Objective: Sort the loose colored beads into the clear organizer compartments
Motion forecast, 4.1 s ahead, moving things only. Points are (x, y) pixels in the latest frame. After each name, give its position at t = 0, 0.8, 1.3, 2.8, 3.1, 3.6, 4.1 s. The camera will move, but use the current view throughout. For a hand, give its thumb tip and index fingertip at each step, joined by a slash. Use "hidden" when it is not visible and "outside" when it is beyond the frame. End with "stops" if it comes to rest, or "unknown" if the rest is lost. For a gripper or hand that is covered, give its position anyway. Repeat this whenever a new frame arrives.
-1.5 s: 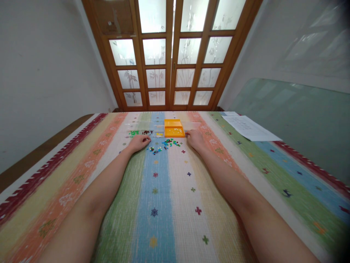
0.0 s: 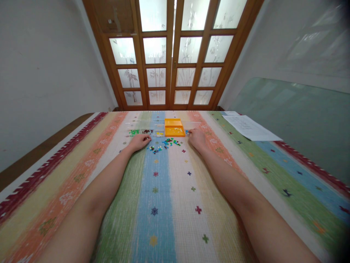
left hand: (151, 140)/(151, 141) (151, 140)/(151, 141) (151, 140)/(151, 141) (151, 140)/(151, 141) (151, 140)/(151, 141) (155, 142)/(156, 143) (158, 151)/(160, 150)
right hand: (192, 134)/(189, 132) (191, 134)/(188, 133) (190, 134)/(187, 134) (164, 149)/(159, 146) (164, 150)/(160, 148) (165, 149)/(164, 148) (166, 149)/(163, 147)

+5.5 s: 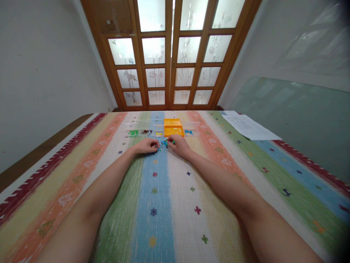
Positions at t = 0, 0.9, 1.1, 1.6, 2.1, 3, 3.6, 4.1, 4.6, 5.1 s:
small pale bead: (167, 141) (180, 130) (179, 129) hidden hidden hidden hidden hidden hidden hidden
small green bead: hidden hidden hidden hidden hidden (161, 147) (138, 130) (131, 130) hidden hidden
left hand: (157, 151)/(158, 150) (158, 145)/(159, 146) (154, 142)/(156, 142) (156, 146)/(157, 146) (151, 150)/(152, 149) (159, 150)/(160, 151) (139, 131)/(139, 132) (132, 132)/(132, 132) (138, 132)/(138, 132) (144, 134)/(144, 134)
right hand: (169, 142)/(168, 143) (183, 132)/(179, 129) (182, 132)/(179, 129) (180, 134)/(176, 133) (179, 134)/(176, 134) (166, 146)/(164, 147) (163, 152)/(163, 152) (164, 152)/(164, 152) (180, 133)/(179, 133) (183, 132)/(181, 130)

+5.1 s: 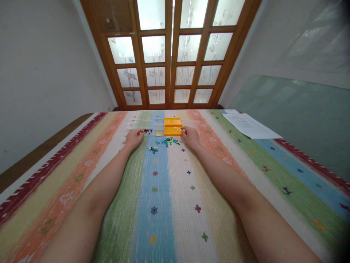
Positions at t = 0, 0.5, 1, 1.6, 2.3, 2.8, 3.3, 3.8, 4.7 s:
small dark bead: hidden hidden hidden hidden (152, 140) (151, 137) (152, 136) (149, 132) hidden
left hand: (144, 133)/(144, 133) (147, 136)/(147, 136) (153, 141)/(154, 141) (152, 150)/(154, 150) (153, 144)/(152, 144) (152, 140)/(151, 140) (152, 139)/(153, 140) (149, 135)/(149, 135) (137, 129)/(137, 126)
right hand: (183, 132)/(181, 129) (179, 137)/(177, 138) (177, 138)/(176, 139) (177, 138)/(176, 139) (170, 144)/(169, 144) (168, 148)/(166, 148) (172, 146)/(168, 147) (169, 147)/(166, 146) (164, 149)/(163, 150)

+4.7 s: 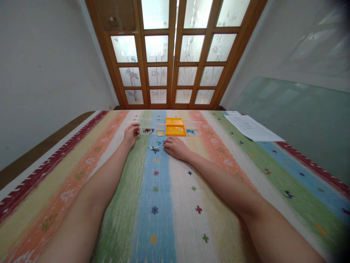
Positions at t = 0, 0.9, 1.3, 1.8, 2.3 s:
left hand: (139, 128)/(139, 125) (141, 131)/(143, 127) (153, 138)/(157, 136) (160, 143)/(164, 142) (161, 145)/(164, 145)
right hand: (165, 149)/(164, 150) (178, 134)/(177, 134) (183, 131)/(180, 127) (181, 133)/(178, 129) (179, 135)/(176, 132)

